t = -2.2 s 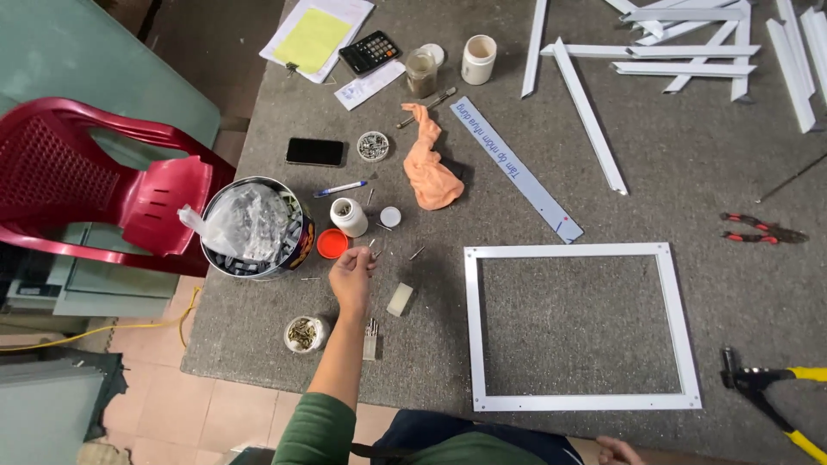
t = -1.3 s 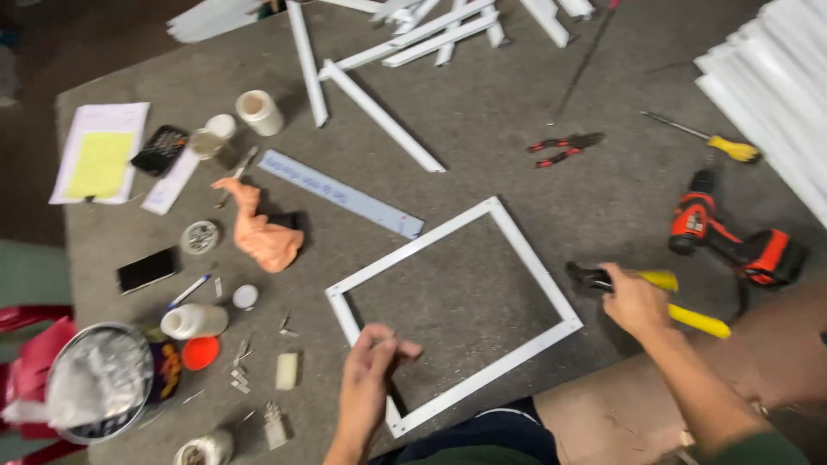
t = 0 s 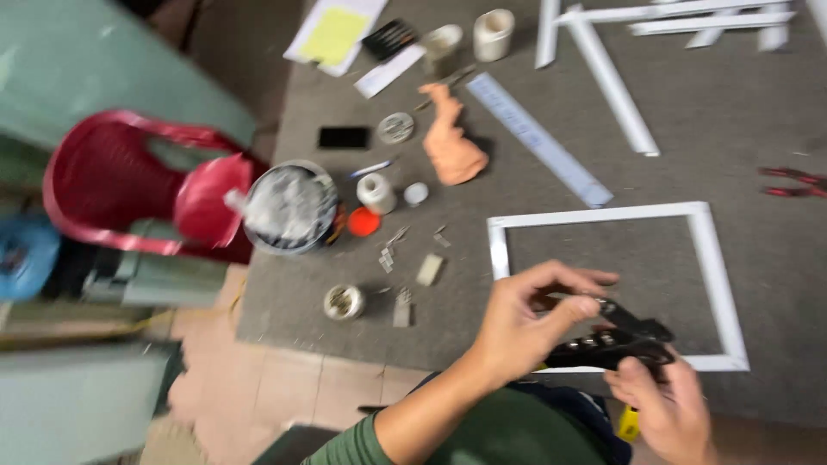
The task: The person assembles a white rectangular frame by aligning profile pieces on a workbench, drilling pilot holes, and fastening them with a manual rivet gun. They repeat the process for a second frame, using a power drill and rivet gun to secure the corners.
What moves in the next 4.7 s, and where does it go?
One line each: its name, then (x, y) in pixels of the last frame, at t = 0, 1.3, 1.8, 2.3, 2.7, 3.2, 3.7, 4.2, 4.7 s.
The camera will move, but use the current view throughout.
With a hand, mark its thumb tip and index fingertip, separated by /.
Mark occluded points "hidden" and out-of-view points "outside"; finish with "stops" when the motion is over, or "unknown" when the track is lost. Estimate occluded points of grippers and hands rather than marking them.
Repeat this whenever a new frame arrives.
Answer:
black hand rivet gun with yellow grips: (623, 346) (599, 338) (559, 340) (547, 344) (557, 353) (570, 385) (589, 433) (583, 405) (579, 399)
silver blind rivet: hidden (554, 296) (507, 304) (490, 304) (501, 305) (528, 321) hidden hidden hidden
small brass hanger bracket: hidden hidden (376, 288) (473, 295) (490, 302) (530, 317) (559, 395) hidden hidden
left hand: (597, 302)/(597, 299) (338, 295)/(342, 296) (370, 290)/(363, 271) (470, 296)/(467, 301) (490, 307)/(491, 305) (523, 318)/(526, 323) (555, 400)/(556, 404) (552, 376)/(555, 374) (556, 377)/(556, 377)
right hand: (627, 362)/(621, 346) (591, 351)/(569, 326) (555, 352)/(551, 338) (539, 357)/(534, 344) (546, 368)/(552, 346) (561, 393)/(573, 365) (583, 437)/(605, 453) (574, 401)/(590, 416) (568, 384)/(588, 404)

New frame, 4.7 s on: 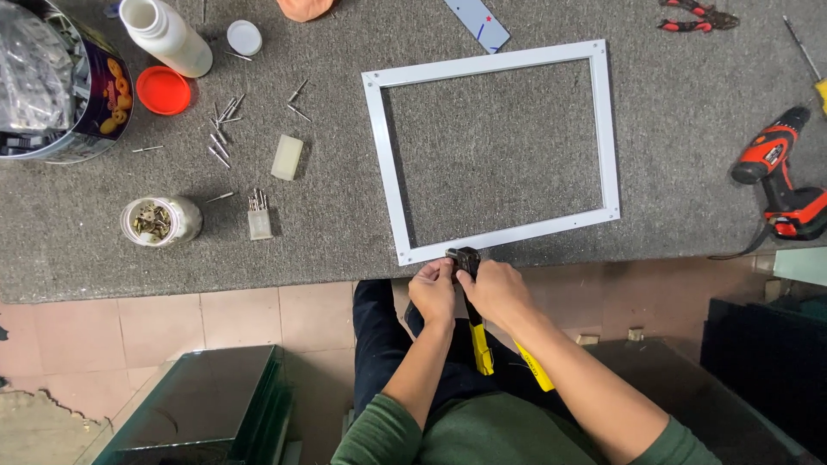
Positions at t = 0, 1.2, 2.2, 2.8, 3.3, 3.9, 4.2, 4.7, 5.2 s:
black hand rivet gun with yellow grips: (473, 282) (467, 295) (463, 293) (468, 297) (484, 295) (468, 298) (466, 291) (462, 288) (451, 278)
left hand: (450, 263)/(450, 262) (464, 264)/(445, 262) (474, 285)/(457, 281) (483, 278)/(461, 273) (488, 309)/(474, 290) (485, 290)/(459, 293) (481, 281)/(452, 289) (469, 285)/(449, 280) (468, 284)/(449, 273)
right hand: (462, 272)/(481, 285) (458, 297)/(479, 270) (457, 354)/(463, 332) (466, 341)/(476, 349) (511, 326)/(505, 304) (481, 386)/(480, 334) (481, 364)/(470, 351) (475, 363)/(469, 347) (446, 338)/(453, 323)

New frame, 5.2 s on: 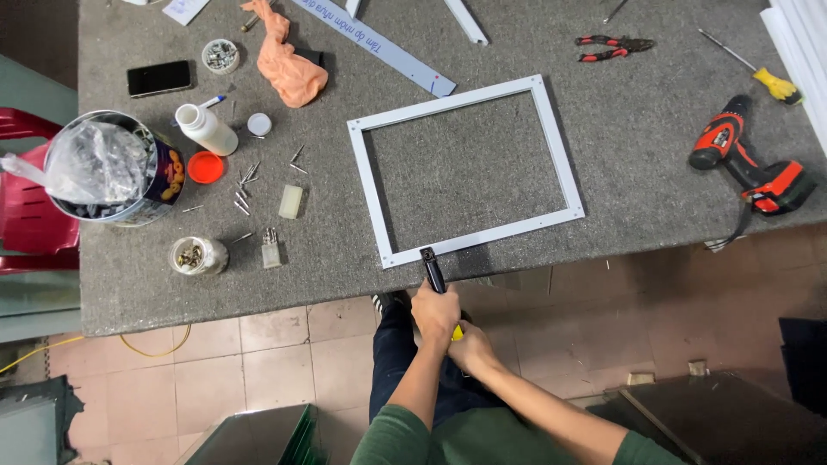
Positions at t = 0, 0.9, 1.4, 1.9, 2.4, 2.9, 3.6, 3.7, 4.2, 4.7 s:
black hand rivet gun with yellow grips: (438, 287) hidden hidden (542, 274) (476, 257) (512, 249) (591, 269) (591, 268) (538, 262) (486, 248)
silver blind rivet: hidden hidden hidden hidden hidden (466, 159) (602, 205) (598, 216) (503, 218) (456, 219)
left hand: (450, 287)/(436, 283) (353, 292)/(352, 292) (253, 220)/(252, 219) (247, 181)/(246, 181) (325, 132)/(339, 127) (447, 134)/(449, 134) (593, 185)/(592, 186) (589, 195)/(600, 199) (519, 225)/(523, 225) (342, 258)/(345, 251)

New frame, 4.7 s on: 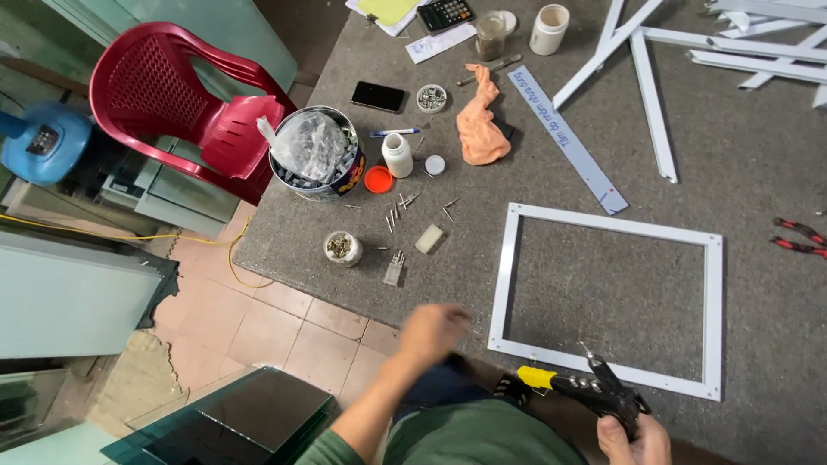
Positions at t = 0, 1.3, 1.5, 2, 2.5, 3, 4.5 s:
black hand rivet gun with yellow grips: (605, 394) (570, 375) (620, 400) outside outside (731, 461) (698, 414)
silver blind rivet: (585, 349) (549, 330) (594, 352) outside outside hidden hidden
small brass hanger bracket: hidden (420, 242) (556, 294) outside outside hidden hidden
left hand: (461, 322)/(465, 316) (421, 247)/(417, 230) (550, 294)/(549, 290) outside outside (668, 408)/(667, 408) (652, 385)/(654, 387)
right hand: (604, 414)/(610, 444) (574, 395)/(575, 396) (626, 421)/(616, 413) outside outside (734, 463)/outside (692, 392)/(709, 417)

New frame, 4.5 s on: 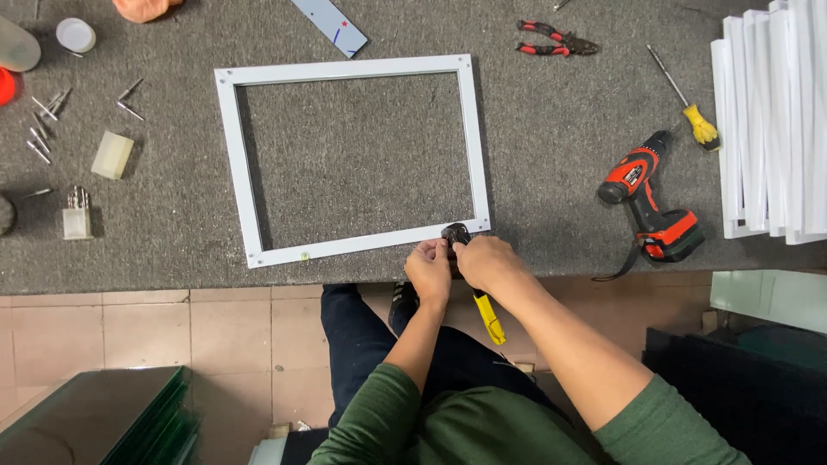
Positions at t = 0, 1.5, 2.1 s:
left hand: (442, 245)/(445, 245) (479, 258)/(449, 256) (468, 257)/(457, 259)
right hand: (459, 243)/(480, 259) (472, 340)/(463, 320) (455, 323)/(459, 327)

